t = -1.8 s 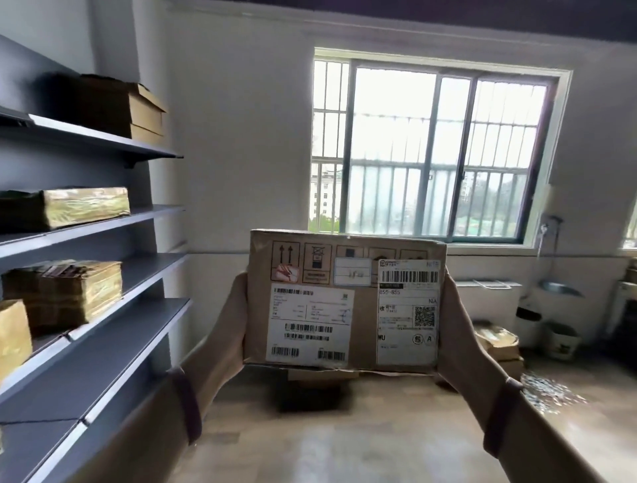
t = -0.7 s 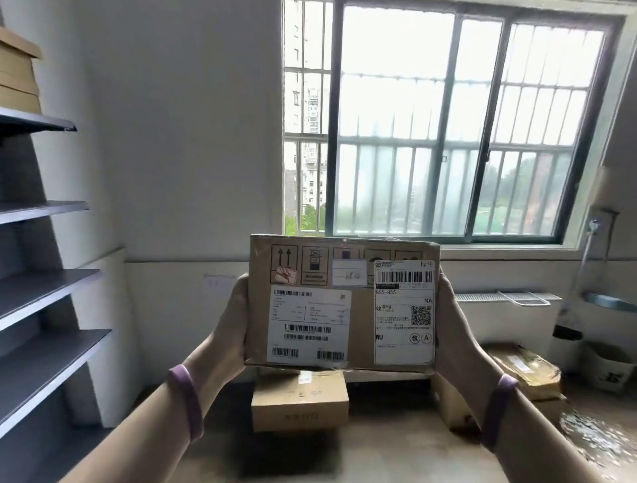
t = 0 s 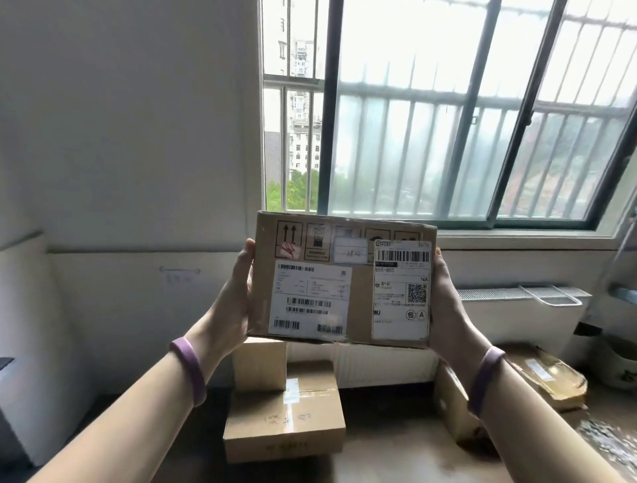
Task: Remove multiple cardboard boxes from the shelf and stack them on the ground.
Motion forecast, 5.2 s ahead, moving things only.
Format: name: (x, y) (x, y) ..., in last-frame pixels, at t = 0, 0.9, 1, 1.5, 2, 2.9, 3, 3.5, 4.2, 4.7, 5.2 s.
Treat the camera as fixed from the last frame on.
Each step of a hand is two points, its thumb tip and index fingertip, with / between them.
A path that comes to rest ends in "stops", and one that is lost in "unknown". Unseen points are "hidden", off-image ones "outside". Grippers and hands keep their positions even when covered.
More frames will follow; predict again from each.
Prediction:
cardboard box with red and blue stickers: (342, 280) (349, 249) (344, 253) (325, 275) (318, 310) (314, 330) (314, 331) (314, 327) (314, 300) (314, 300) hidden
left hand: (249, 244)/(296, 250) (308, 242)/(322, 258) (307, 248)/(321, 263) (298, 267)/(303, 280) (298, 304)/(288, 313) (296, 321)/(283, 319) (297, 324)/(283, 321) (296, 323)/(285, 320) (277, 250)/(278, 262) (239, 221)/(234, 233) (133, 229)/(104, 255)
right hand: (433, 250)/(387, 256) (376, 239)/(360, 252) (371, 244)/(356, 257) (345, 268)/(339, 280) (333, 298)/(328, 311) (330, 322)/(326, 331) (330, 324)/(326, 332) (328, 319)/(332, 325) (309, 252)/(309, 259) (266, 220)/(260, 228) (162, 225)/(142, 239)

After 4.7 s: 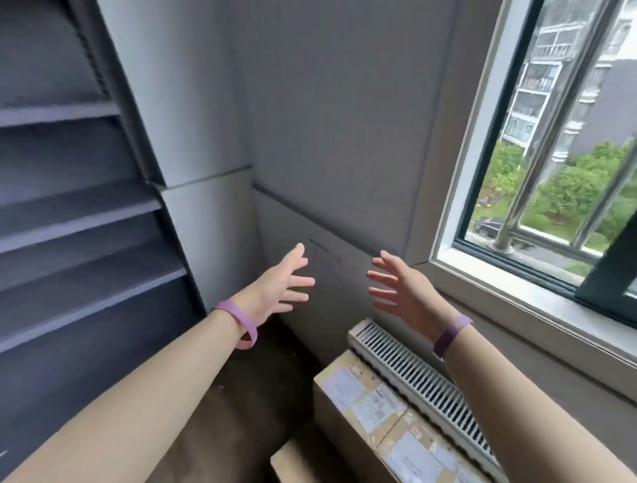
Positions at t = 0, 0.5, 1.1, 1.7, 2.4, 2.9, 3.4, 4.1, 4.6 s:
left hand: (300, 243)/(307, 255) outside unknown
right hand: (380, 254)/(368, 262) outside unknown

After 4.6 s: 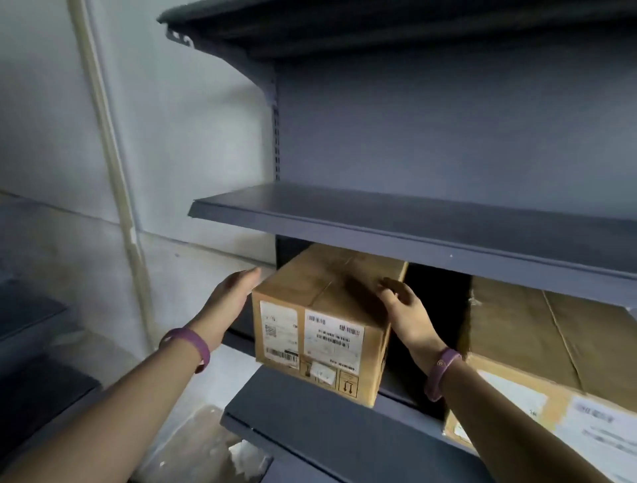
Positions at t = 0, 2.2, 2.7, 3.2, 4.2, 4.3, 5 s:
cardboard box with blue sticker: (328, 319) outside hidden hidden hidden hidden hidden
left hand: (261, 266)/(267, 280) outside unknown
right hand: (375, 287)/(375, 280) outside unknown

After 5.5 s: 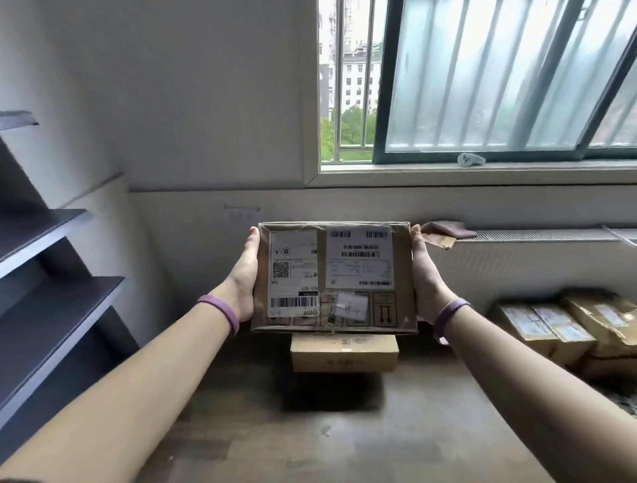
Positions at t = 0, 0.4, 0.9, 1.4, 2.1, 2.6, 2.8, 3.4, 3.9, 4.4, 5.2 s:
cardboard box with blue sticker: (334, 278) (318, 254) (312, 264) (319, 283) (319, 293) (319, 297) (319, 301) (318, 299) (318, 299) hidden hidden
left hand: (254, 226)/(297, 253) (266, 224)/(297, 245) (280, 236)/(299, 253) (294, 260)/(310, 273) (297, 267)/(308, 277) (298, 272)/(307, 281) (295, 275)/(305, 286) (292, 268)/(296, 278) (267, 199)/(268, 213) (164, 165)/(156, 180) unknown
right hand: (412, 227)/(372, 250) (366, 221)/(343, 242) (343, 239)/(338, 258) (346, 265)/(340, 268) (344, 274)/(337, 288) (344, 277)/(338, 289) (345, 277)/(339, 288) (344, 268)/(339, 277) (317, 196)/(318, 208) (218, 161)/(217, 169) unknown

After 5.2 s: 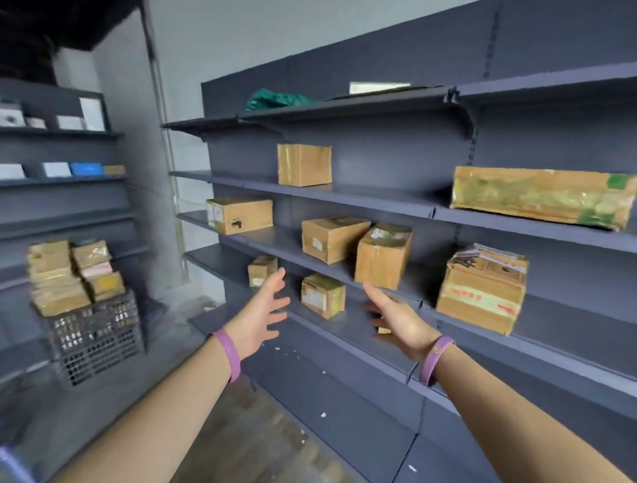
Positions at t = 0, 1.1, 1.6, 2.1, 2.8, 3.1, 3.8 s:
left hand: (281, 268)/(287, 280) (175, 224)/(189, 238) (155, 219)/(167, 233) (143, 207)/(160, 215) (169, 200)/(183, 206) (186, 199)/(198, 205) (213, 204)/(220, 206)
right hand: (364, 281)/(361, 289) (250, 211)/(241, 226) (219, 210)/(209, 222) (202, 200)/(191, 209) (230, 200)/(222, 202) (245, 204)/(240, 206) (236, 209)/(240, 210)

